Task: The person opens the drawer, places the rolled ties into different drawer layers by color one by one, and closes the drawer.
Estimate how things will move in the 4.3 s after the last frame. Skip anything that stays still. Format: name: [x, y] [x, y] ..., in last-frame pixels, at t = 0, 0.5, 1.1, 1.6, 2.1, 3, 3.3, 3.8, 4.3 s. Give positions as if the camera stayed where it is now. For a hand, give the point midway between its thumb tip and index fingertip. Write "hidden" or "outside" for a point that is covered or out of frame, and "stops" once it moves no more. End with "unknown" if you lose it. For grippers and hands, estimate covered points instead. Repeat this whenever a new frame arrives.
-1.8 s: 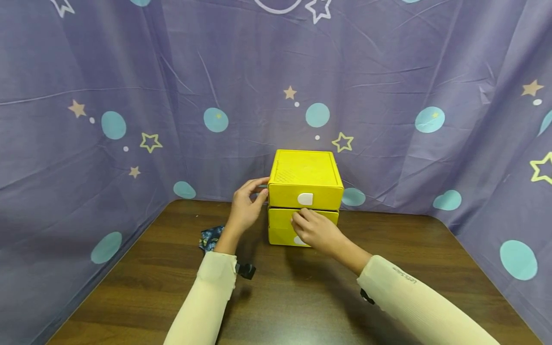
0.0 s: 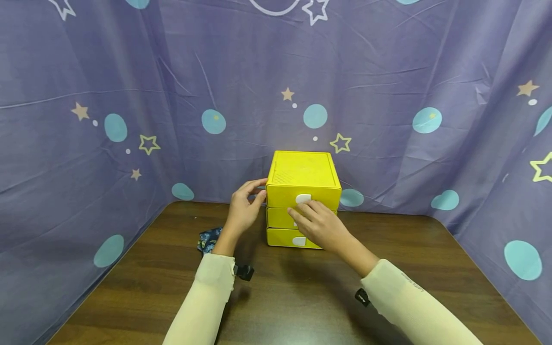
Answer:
left hand: [261, 185] [261, 185] [261, 185] [262, 185] [260, 185] [267, 195] [280, 212] [297, 239] [300, 248]
right hand: [285, 215] [301, 197] [329, 180] [334, 186] [334, 190] stops

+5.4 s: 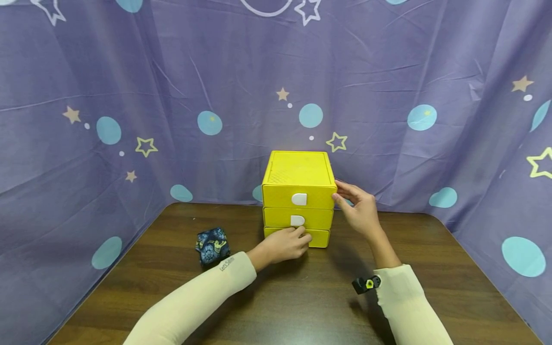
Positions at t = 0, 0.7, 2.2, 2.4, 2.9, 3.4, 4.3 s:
yellow drawer with white tab: [297, 239] [297, 240] [297, 250] [297, 251] [297, 255] [297, 261] [297, 269]
left hand: [297, 244] [296, 245] [297, 255] [297, 256] [298, 261] [297, 267] [299, 275]

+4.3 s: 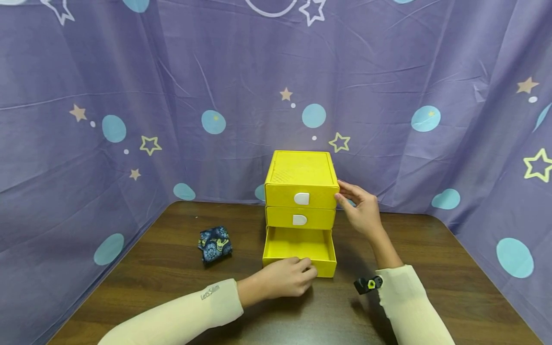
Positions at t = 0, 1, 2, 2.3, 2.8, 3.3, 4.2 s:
yellow drawer with white tab: [299, 268] [300, 275] [299, 283] stops
left hand: [301, 274] [303, 284] [302, 291] [302, 293] [302, 296] [295, 286] [242, 245]

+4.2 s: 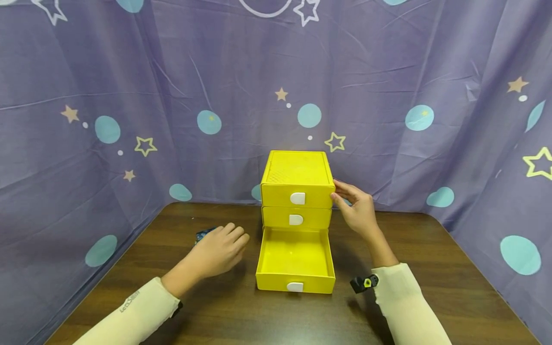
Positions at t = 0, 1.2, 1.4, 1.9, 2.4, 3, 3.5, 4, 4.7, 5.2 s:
rolled dark blue patterned tie: [206, 237] [217, 245] [217, 244] [218, 240] [223, 229] [237, 224] [254, 222] [277, 227] [299, 244] [301, 247]
left hand: [238, 245] [213, 245] [209, 244] [210, 241] [216, 231] [230, 226] [245, 224] [265, 228] [288, 246] [290, 249]

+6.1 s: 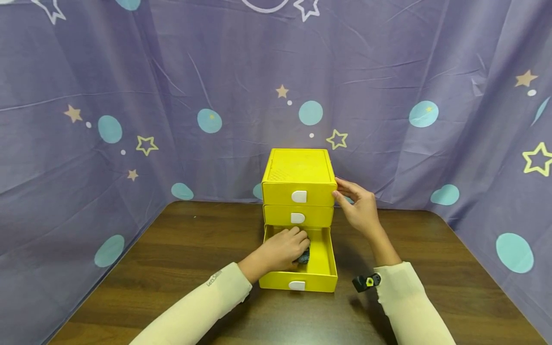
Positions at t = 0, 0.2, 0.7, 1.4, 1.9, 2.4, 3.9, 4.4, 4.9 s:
left hand: [296, 254] [299, 257] [300, 258] [303, 253] [305, 276] [304, 298] [298, 295] [299, 292] [299, 288]

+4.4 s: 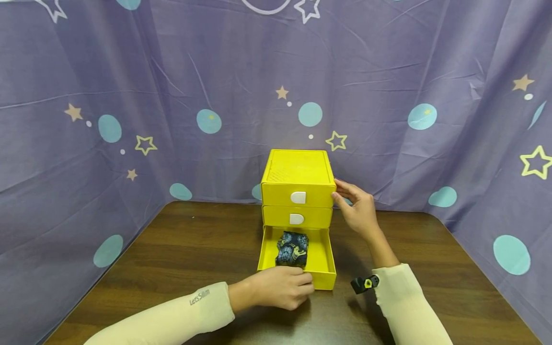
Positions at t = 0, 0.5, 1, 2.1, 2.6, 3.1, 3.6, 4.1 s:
yellow drawer with white tab: [297, 280] [297, 276] [297, 274] [296, 266] [295, 257] [295, 251] [296, 249] [296, 245]
left hand: [298, 293] [297, 288] [298, 286] [295, 274] [294, 268] [295, 258] [296, 256] [295, 251]

